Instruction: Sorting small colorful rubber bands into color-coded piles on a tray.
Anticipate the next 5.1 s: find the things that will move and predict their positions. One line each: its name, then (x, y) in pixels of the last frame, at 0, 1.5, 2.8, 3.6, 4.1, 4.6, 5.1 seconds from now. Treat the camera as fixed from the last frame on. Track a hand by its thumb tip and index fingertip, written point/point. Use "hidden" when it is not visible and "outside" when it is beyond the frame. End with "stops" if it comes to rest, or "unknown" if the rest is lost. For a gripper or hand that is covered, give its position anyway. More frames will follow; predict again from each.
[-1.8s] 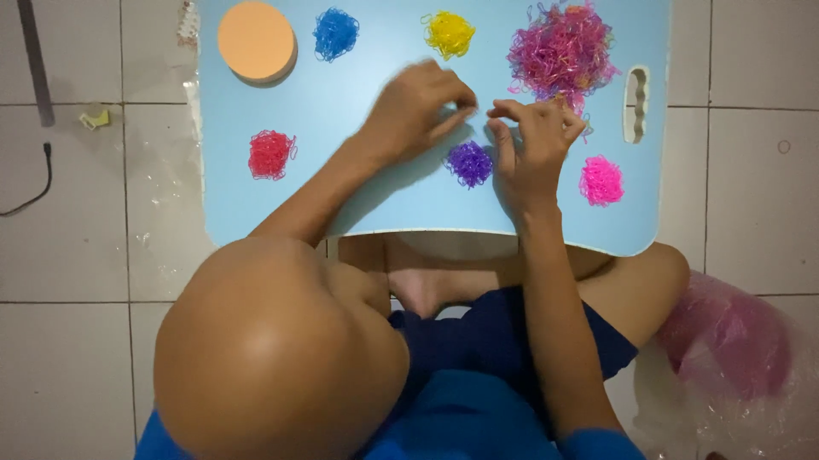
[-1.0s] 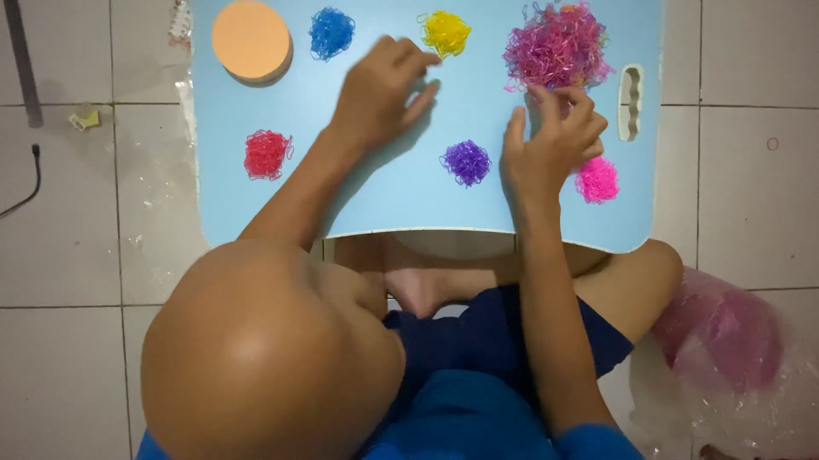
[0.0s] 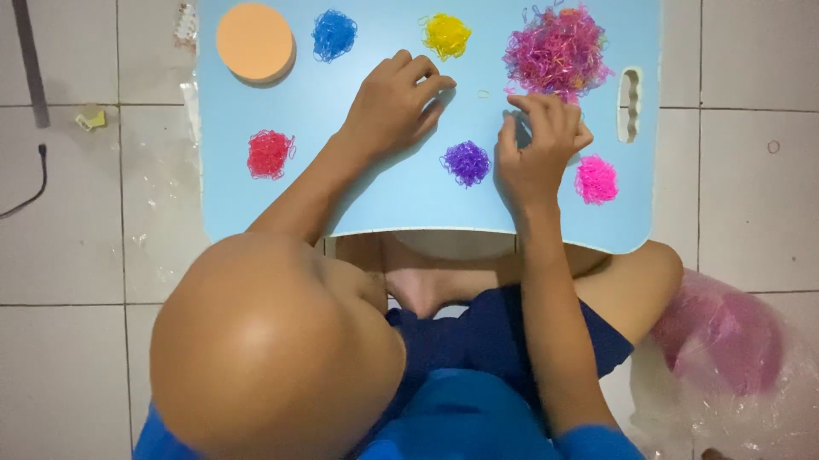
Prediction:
purple rubber band: hidden hidden (522, 125) (504, 146) (492, 159) hidden hidden
left hand: (443, 95)/(450, 84) (464, 124)/(466, 107) (462, 121)/(464, 108) (461, 119)/(463, 109) (458, 125)/(462, 110) (455, 113)/(462, 102) (456, 116)/(461, 105)
right hand: (508, 119)/(507, 99) (505, 120)/(505, 109) (609, 170)/(608, 163) (513, 126)/(516, 125) (500, 160)/(496, 154) (441, 170)/(453, 138) (553, 122)/(556, 106)

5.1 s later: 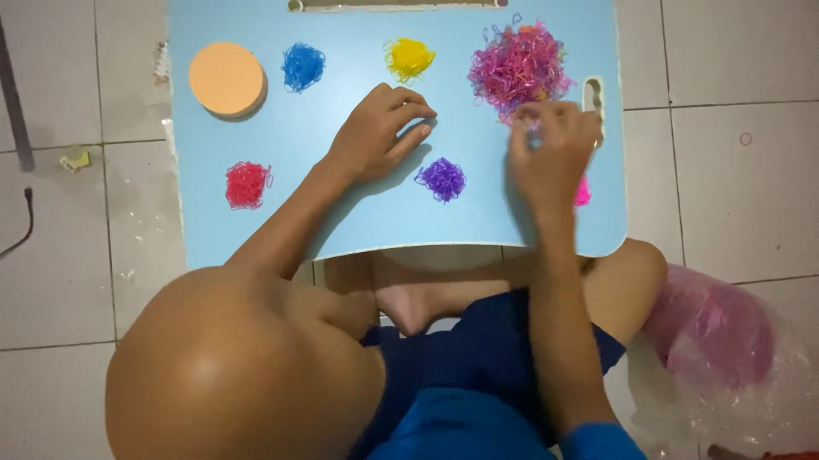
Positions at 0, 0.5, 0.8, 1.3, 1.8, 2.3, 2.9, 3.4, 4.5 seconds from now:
red rubber band: hidden hidden hidden hidden hidden hidden (447, 132) (439, 137) (265, 106)
left hand: (425, 128)/(429, 117) (425, 129)/(429, 120) (425, 130)/(428, 121) (439, 146)/(449, 113) (443, 152)/(454, 112) (442, 149)/(453, 112) (439, 143)/(442, 125) (438, 138)/(432, 133) (261, 108)/(257, 100)
right hand: (521, 127)/(521, 112) (482, 114)/(484, 99) (507, 122)/(509, 110) (489, 126)/(487, 105) (478, 123)/(481, 113) (486, 122)/(483, 118) (451, 136)/(456, 130) (444, 136)/(450, 136) (479, 109)/(477, 105)

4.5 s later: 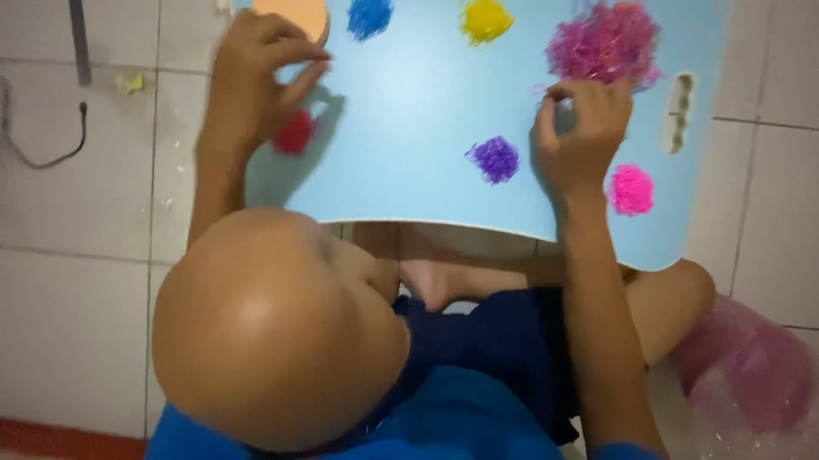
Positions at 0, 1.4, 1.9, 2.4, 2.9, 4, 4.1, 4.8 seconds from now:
left hand: (325, 63)/(322, 54) (512, 106)/(511, 97) outside (456, 47)/(467, 31) (507, 107)/(545, 84) (517, 105)/(539, 85) stops
right hand: (551, 98)/(550, 93) (530, 104)/(533, 99) (538, 104)/(542, 95) (576, 108)/(569, 94) (594, 126)/(575, 116) (597, 105)/(587, 94) (577, 113)/(575, 104) (568, 100)/(563, 97)

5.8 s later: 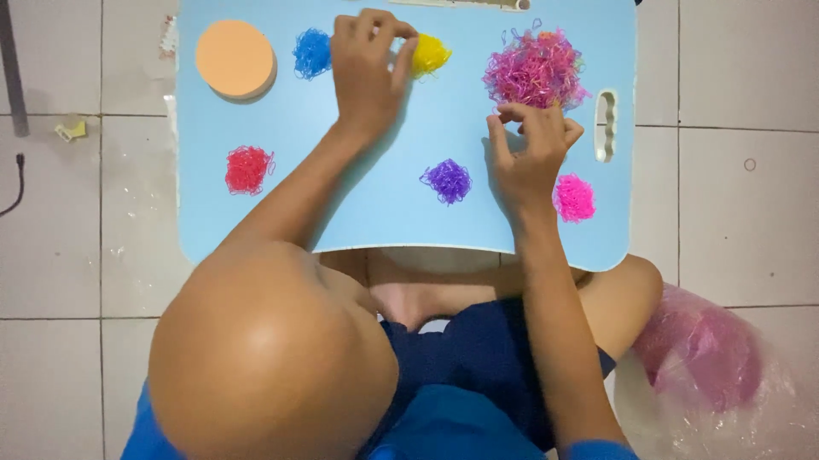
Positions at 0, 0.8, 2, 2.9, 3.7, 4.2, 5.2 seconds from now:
left hand: (413, 38)/(414, 37) (414, 42)/(416, 25) (414, 50)/(415, 28) (417, 59)/(417, 42) stops
right hand: (493, 118)/(498, 108) (492, 121)/(505, 106) (523, 108)/(522, 100) (593, 191)/(586, 176) (550, 171)/(556, 146) (551, 174)/(560, 155) (540, 151)/(546, 136)

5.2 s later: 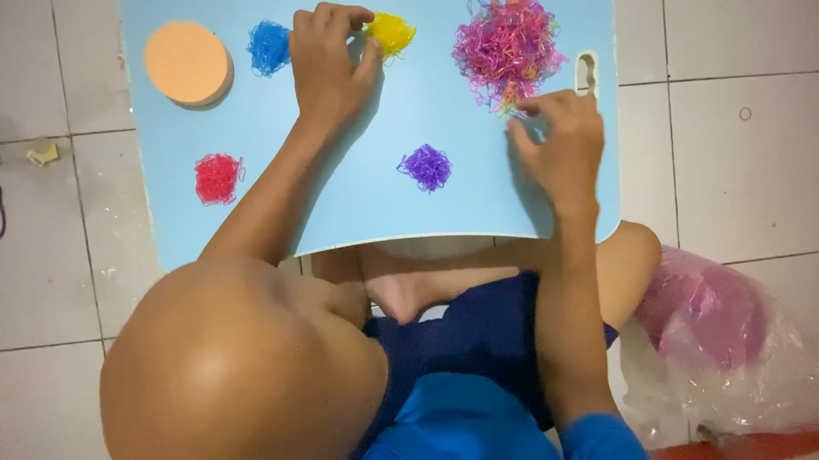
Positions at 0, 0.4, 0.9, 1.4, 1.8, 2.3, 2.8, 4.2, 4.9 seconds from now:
left hand: (372, 43)/(371, 19) (372, 44)/(369, 21) (374, 42)/(369, 22) (373, 44)/(369, 19) (379, 42)/(374, 18) (377, 48)/(374, 26) (375, 48)/(372, 26) (422, 84)/(419, 78) (420, 84)/(415, 82)
right hand: (515, 124)/(519, 107) (495, 107)/(498, 106) (478, 136)/(479, 132) (469, 148)/(462, 135) (461, 130)/(463, 126) (522, 96)/(523, 81) (518, 112)/(520, 104) (433, 100)/(433, 90) (432, 101)/(429, 92)

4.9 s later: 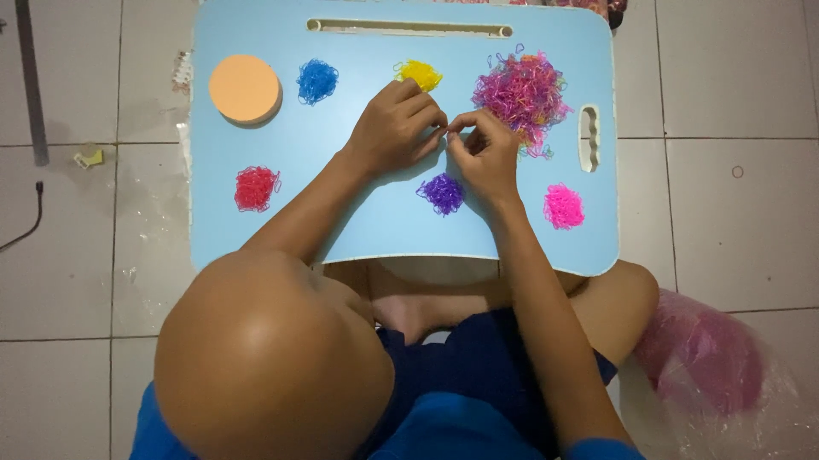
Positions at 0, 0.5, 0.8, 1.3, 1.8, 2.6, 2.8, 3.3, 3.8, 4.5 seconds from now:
red rubber band: (447, 130) (445, 127) (447, 126) (445, 126) (298, 105) hidden hidden hidden hidden hidden
pink rubber band: hidden hidden hidden hidden hidden hidden hidden hidden (562, 116) (545, 157)
left hand: (443, 124)/(439, 122) (442, 123)/(439, 120) (441, 121)/(438, 120) (438, 123)/(435, 120) (286, 106)/(281, 108) (284, 198)/(262, 155) (280, 197)/(275, 183) (396, 171)/(394, 158) (426, 151)/(423, 146) (425, 155)/(426, 147)
right hand: (452, 139)/(451, 131) (450, 136)/(450, 126) (452, 134)/(450, 126) (453, 135)/(451, 126) (451, 136)/(448, 124) (462, 134)/(455, 124) (513, 130)/(503, 114) (527, 139)/(521, 121) (567, 136)/(567, 124) (552, 162)/(556, 160)

